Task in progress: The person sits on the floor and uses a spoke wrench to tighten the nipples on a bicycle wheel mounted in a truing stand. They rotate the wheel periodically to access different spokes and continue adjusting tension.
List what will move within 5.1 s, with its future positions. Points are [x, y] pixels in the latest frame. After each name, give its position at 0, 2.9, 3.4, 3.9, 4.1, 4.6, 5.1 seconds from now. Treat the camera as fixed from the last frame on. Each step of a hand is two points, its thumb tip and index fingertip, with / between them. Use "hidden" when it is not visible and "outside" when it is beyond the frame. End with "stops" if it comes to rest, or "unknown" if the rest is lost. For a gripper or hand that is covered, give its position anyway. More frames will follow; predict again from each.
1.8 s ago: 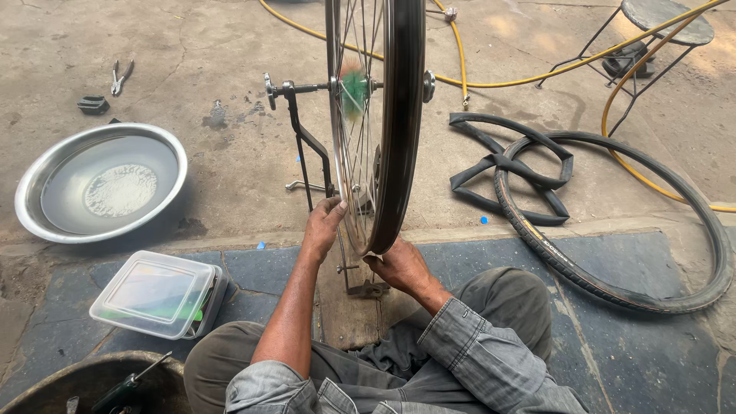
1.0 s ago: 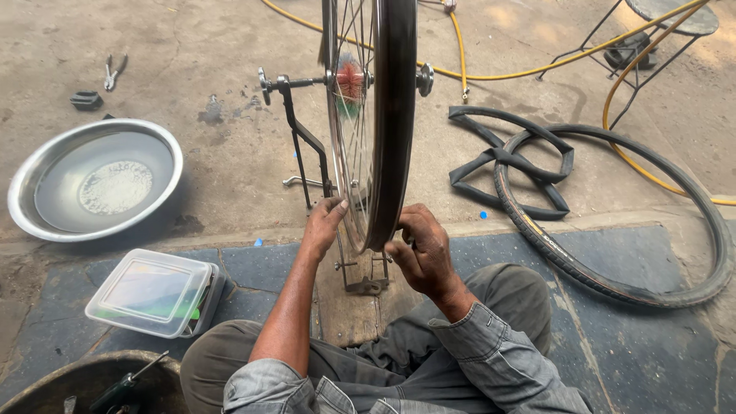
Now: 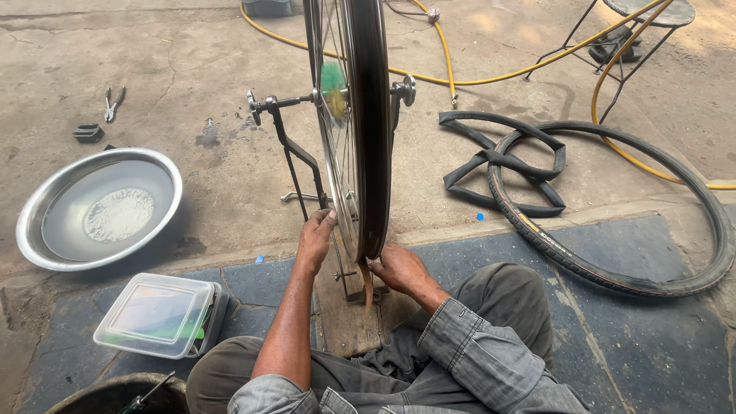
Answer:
bicycle wheel: [351, 109] [350, 219] [349, 216] [350, 215] [350, 217] [334, 192] [344, 132]
right hand: [369, 266]/[372, 254] [379, 265]/[391, 272] [376, 263]/[391, 276] [376, 263]/[391, 275] [376, 264]/[392, 273] [389, 253]/[398, 253] [418, 198]/[402, 194]

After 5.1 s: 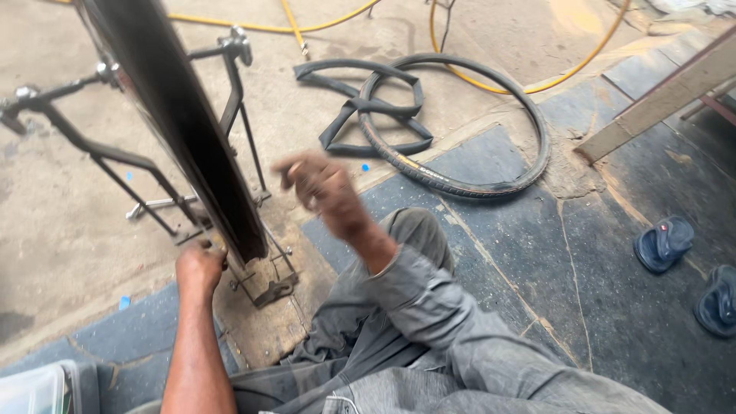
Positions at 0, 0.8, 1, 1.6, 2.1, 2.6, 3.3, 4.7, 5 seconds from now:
bicycle wheel: [173, 109] [203, 154] [222, 174] [227, 203] [290, 170] [283, 169] [265, 177] [275, 169] [235, 192]
left hand: [223, 247]/[208, 243] [207, 243]/[205, 234] [213, 240]/[201, 236] [214, 240]/[206, 234] [218, 243]/[205, 241] stops
right hand: [296, 170]/[276, 170] [284, 244]/[278, 195] [249, 256]/[243, 249] [279, 239]/[277, 217] [265, 261]/[263, 234] [255, 263]/[252, 245] [253, 251]/[248, 247] [247, 276]/[248, 235] [286, 238]/[282, 207]

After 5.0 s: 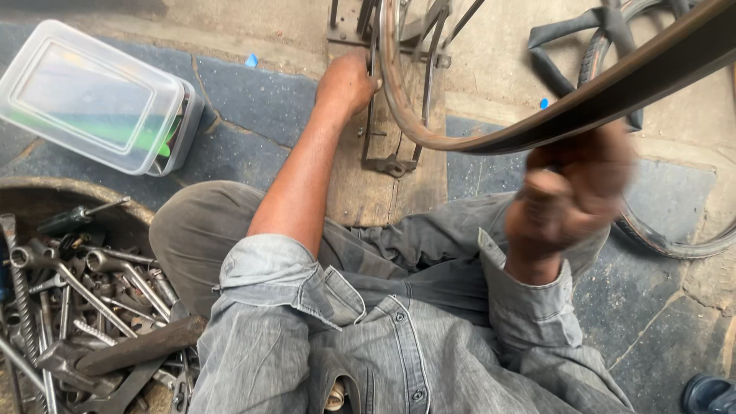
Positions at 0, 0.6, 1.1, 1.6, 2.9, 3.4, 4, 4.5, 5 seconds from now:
bicycle wheel: [535, 67] [539, 67] [540, 66] [526, 61] [502, 58] [541, 48] [536, 49] [546, 56] [553, 52]
round metal spoke wrench: hidden hidden hidden hidden [482, 172] [442, 112] [407, 95] [401, 97] [412, 102]
left hand: [380, 79]/[371, 61] [379, 80]/[368, 64] [377, 80]/[362, 60] [372, 79]/[358, 63] [368, 64]/[348, 55] [425, 41]/[418, 35] [420, 45]/[422, 34] [415, 45]/[416, 38] [415, 51]/[418, 39]
right hand: [543, 172]/[557, 129] [414, 140]/[430, 112] [421, 133]/[420, 114] [420, 131]/[422, 120] [518, 156]/[487, 135] [441, 104]/[443, 87] [424, 82]/[410, 71] [414, 85]/[401, 68] [401, 103]/[401, 100]

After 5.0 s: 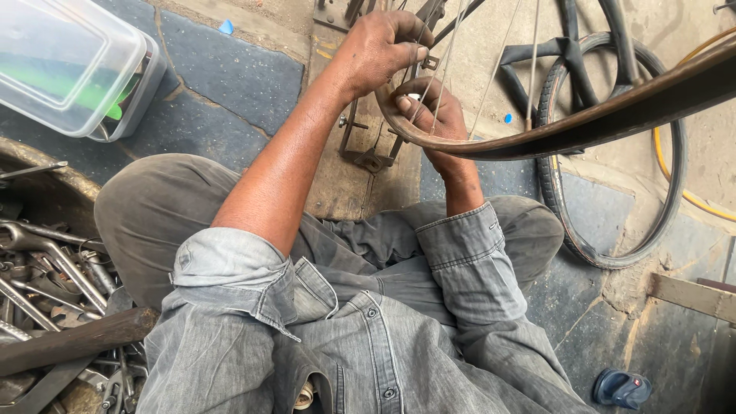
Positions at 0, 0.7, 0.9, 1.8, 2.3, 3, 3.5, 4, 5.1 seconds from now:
bicycle wheel: [546, 78] [522, 77] [521, 83] [526, 81] [537, 76] [587, 18] [597, 0] [598, 4] [581, 20]
round metal spoke wrench: [412, 101] [403, 100] [397, 99] [401, 104] [404, 108] [461, 119] [492, 115] [499, 114] [487, 127]
left hand: [421, 52]/[424, 42] [424, 61]/[427, 50] [424, 61]/[425, 53] [427, 58]/[425, 51] [420, 67]/[428, 56] [451, 107]/[502, 82] [475, 104]/[519, 88] [491, 102]/[537, 100] [475, 116]/[495, 113]
right hand: [401, 100]/[400, 98] [408, 84]/[411, 77] [409, 80]/[405, 78] [406, 104]/[401, 83] [399, 114]/[391, 95] [481, 123]/[454, 117] [530, 133]/[517, 104] [507, 135]/[490, 131] [454, 134]/[455, 117]

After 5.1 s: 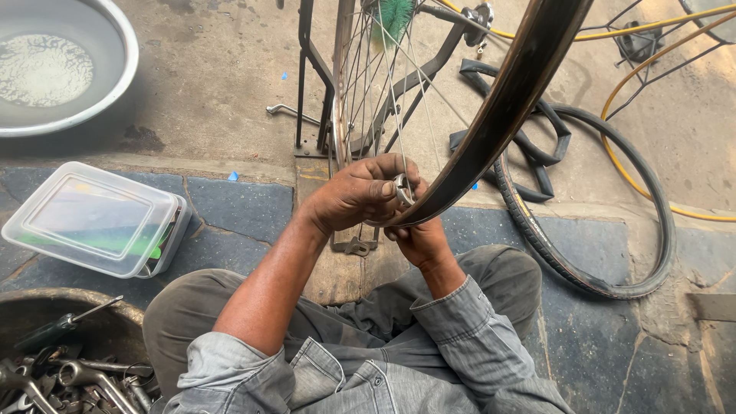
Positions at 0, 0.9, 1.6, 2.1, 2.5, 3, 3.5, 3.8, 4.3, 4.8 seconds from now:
bicycle wheel: [449, 98] [376, 41] [350, 120] [336, 133] [326, 139] [331, 142] [332, 143] [336, 140] [349, 86] [463, 147]
round metal spoke wrench: [404, 190] hidden [329, 196] [313, 205] [331, 195] [341, 201] [338, 198] [353, 194] [378, 187] [402, 180]
left hand: [388, 186]/[409, 178] [351, 184]/[354, 177] [333, 200]/[340, 194] [341, 201]/[336, 197] [344, 194]/[333, 196] [352, 185]/[348, 185] [341, 183]/[338, 185] [369, 174]/[359, 171] [359, 181]/[364, 177] [388, 160]/[363, 132]
right hand: [401, 198]/[399, 185] [375, 179]/[365, 180] [418, 201]/[391, 191] [388, 210]/[368, 200] [365, 205]/[352, 208] [364, 208]/[351, 207] [363, 203]/[351, 201] [342, 197]/[333, 192] [355, 218]/[359, 205] [405, 177]/[399, 179]

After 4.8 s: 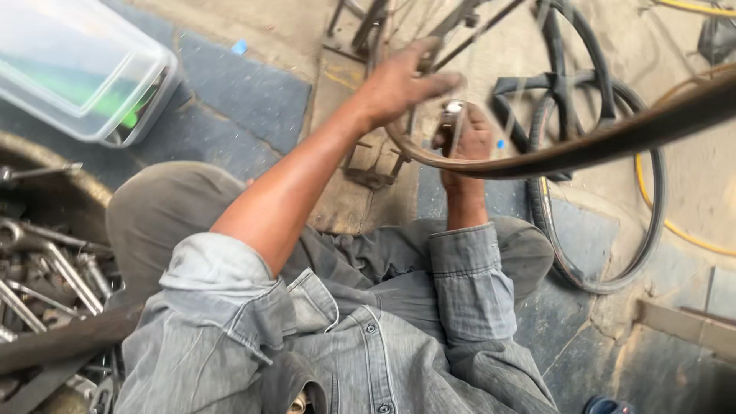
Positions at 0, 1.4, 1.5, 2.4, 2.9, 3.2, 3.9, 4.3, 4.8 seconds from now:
bicycle wheel: [541, 92] outside outside [459, 29] [440, 18] outside outside outside outside
round metal spoke wrench: [452, 113] [458, 117] [458, 117] [436, 116] [464, 116] [458, 132] hidden hidden hidden
left hand: [448, 83]/[428, 40] [430, 78]/[438, 67] [410, 101]/[414, 100] [458, 78]/[450, 46] [441, 89]/[435, 28] [436, 93]/[433, 35] [378, 72]/[355, 40] [378, 81]/[361, 59] [381, 90]/[369, 65]
right hand: [456, 110]/[448, 111] [459, 116]/[450, 105] [461, 119]/[452, 104] [442, 117]/[437, 107] [470, 116]/[470, 104] [479, 111]/[466, 117] [448, 113]/[443, 104] [437, 110]/[429, 109] [437, 109]/[428, 108]

